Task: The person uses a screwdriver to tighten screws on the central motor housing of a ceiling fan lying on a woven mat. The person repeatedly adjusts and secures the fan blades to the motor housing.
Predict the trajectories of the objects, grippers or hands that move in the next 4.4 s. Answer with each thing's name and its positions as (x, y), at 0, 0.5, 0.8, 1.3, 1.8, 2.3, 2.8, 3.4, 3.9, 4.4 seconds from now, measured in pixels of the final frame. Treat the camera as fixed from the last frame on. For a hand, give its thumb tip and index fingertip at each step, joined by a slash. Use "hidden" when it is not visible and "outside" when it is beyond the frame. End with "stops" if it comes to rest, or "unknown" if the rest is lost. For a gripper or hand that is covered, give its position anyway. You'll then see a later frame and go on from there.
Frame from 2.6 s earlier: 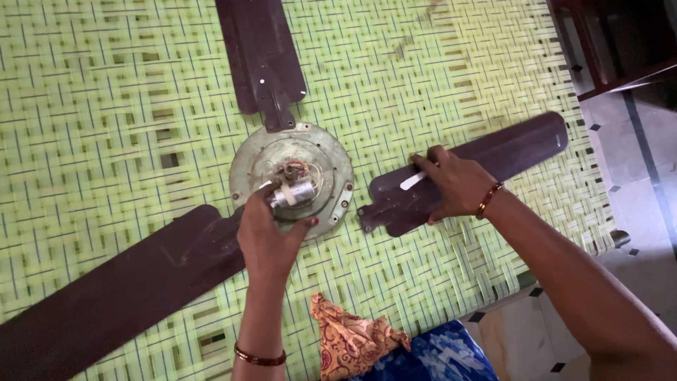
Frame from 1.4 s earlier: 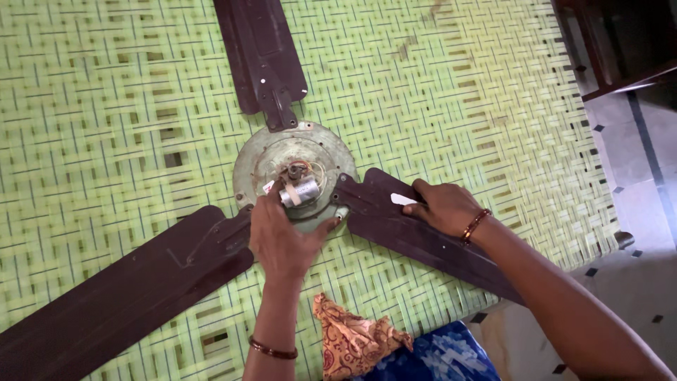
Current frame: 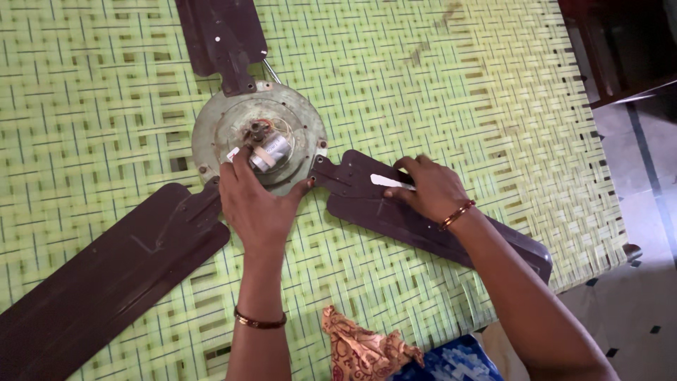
brown fan blade with white streak: (434, 220) (448, 233) stops
small metal screw: hidden (310, 192) (316, 191) (307, 192) (299, 193) (292, 194) (308, 187) (326, 179) (321, 182) (317, 183)
left hand: (307, 182)/(245, 148) (253, 165)/(319, 165) (260, 159)/(328, 158) (280, 161)/(325, 160) (264, 159)/(296, 165) (261, 160)/(303, 164) (289, 163)/(314, 163) (330, 202)/(333, 197) (326, 187)/(329, 190) (298, 181)/(217, 136)
right hand: (387, 194)/(401, 169) (362, 157)/(362, 152) (339, 186)/(336, 167) (332, 193)/(339, 183) (312, 121)/(313, 119) (323, 144)/(323, 138) (308, 205)/(304, 189) (334, 184)/(333, 175) (329, 185)/(323, 173) (324, 188)/(318, 178)

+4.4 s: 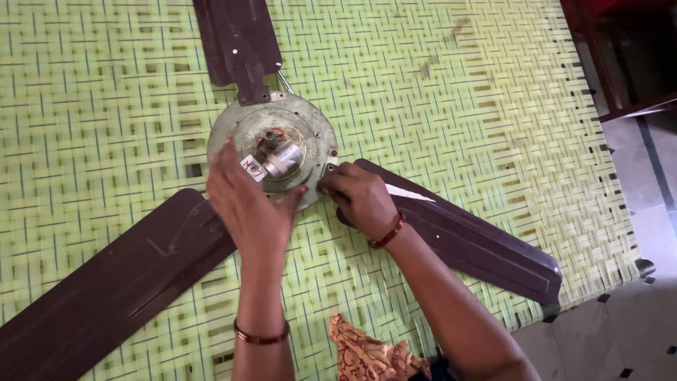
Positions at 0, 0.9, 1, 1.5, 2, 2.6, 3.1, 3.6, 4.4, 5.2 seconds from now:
left hand: (302, 186)/(226, 141) (315, 193)/(238, 133) (315, 192)/(239, 132) (310, 177)/(248, 143) (308, 172)/(250, 146) (298, 173)/(251, 144) stops

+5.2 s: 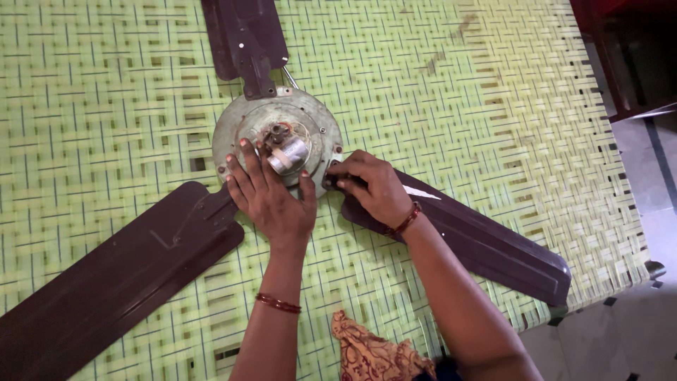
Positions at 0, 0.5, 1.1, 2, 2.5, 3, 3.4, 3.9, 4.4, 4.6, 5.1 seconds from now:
right hand: (340, 184)/(331, 170) (327, 186)/(335, 177) (326, 185)/(333, 173) (329, 186)/(332, 176) (329, 185)/(334, 176) (329, 185)/(333, 174) (331, 187)/(333, 176) (329, 184)/(336, 174) (326, 188)/(335, 173) (330, 185)/(332, 175) (340, 164)/(346, 166)

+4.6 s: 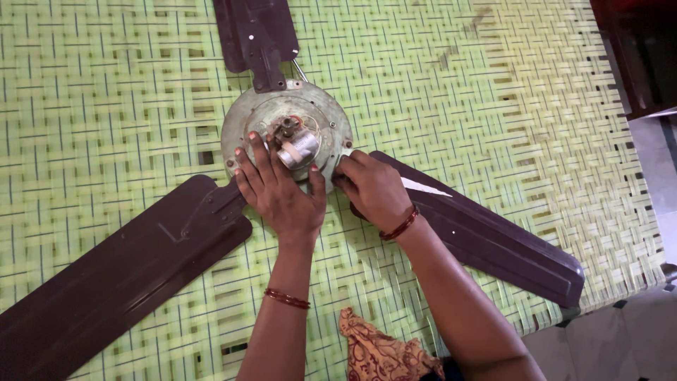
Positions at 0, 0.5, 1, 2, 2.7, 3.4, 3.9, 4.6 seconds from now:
small dark screwdriver: hidden hidden (374, 163) hidden (360, 165) stops
right hand: (337, 182)/(339, 172) (347, 161)/(354, 163) (376, 158)/(372, 158) (366, 165)/(367, 162) (361, 167)/(356, 157) (360, 171)/(360, 162) (362, 167)/(361, 155) (357, 171)/(355, 162)

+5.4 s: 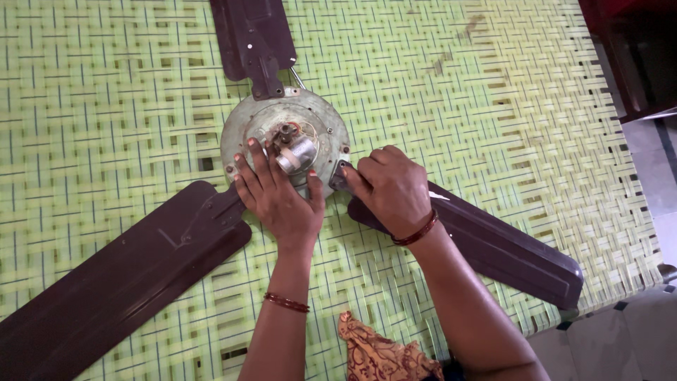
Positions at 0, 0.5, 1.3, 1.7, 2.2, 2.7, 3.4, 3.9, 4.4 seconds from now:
small dark screwdriver: (360, 171) (364, 171) (352, 178) (351, 171) (350, 171) (350, 174) (352, 175) (346, 178) (348, 180)
right hand: (345, 172)/(363, 178) (360, 174)/(364, 167) (346, 184)/(343, 174) (350, 172)/(341, 161) (351, 172)/(338, 158) (349, 178)/(334, 167) (348, 179)/(333, 168) (347, 178)/(330, 173) (350, 179)/(334, 178)

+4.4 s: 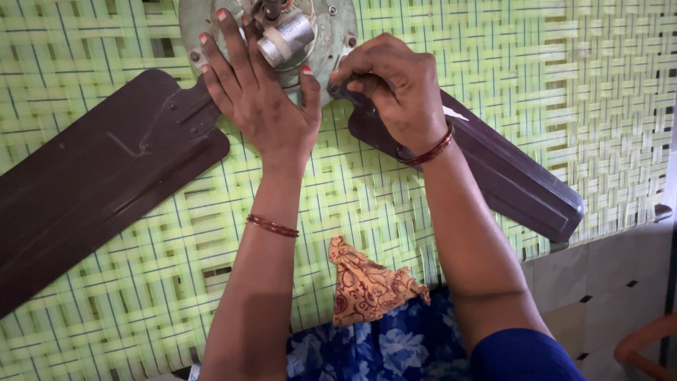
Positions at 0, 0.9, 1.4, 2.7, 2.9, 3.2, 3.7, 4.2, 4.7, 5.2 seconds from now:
small dark screwdriver: (358, 77) (360, 80) (359, 61) (357, 59) (354, 73) (358, 73) (357, 61) (354, 67) (356, 73) (356, 79)
right hand: (359, 76)/(339, 72) (352, 83)/(354, 68) (360, 64)/(347, 45) (367, 52)/(350, 34) (366, 71)/(346, 64) (346, 81)/(347, 69) (378, 64)/(351, 40) (360, 66)/(341, 49) (359, 71)/(345, 68) (366, 77)/(355, 72)

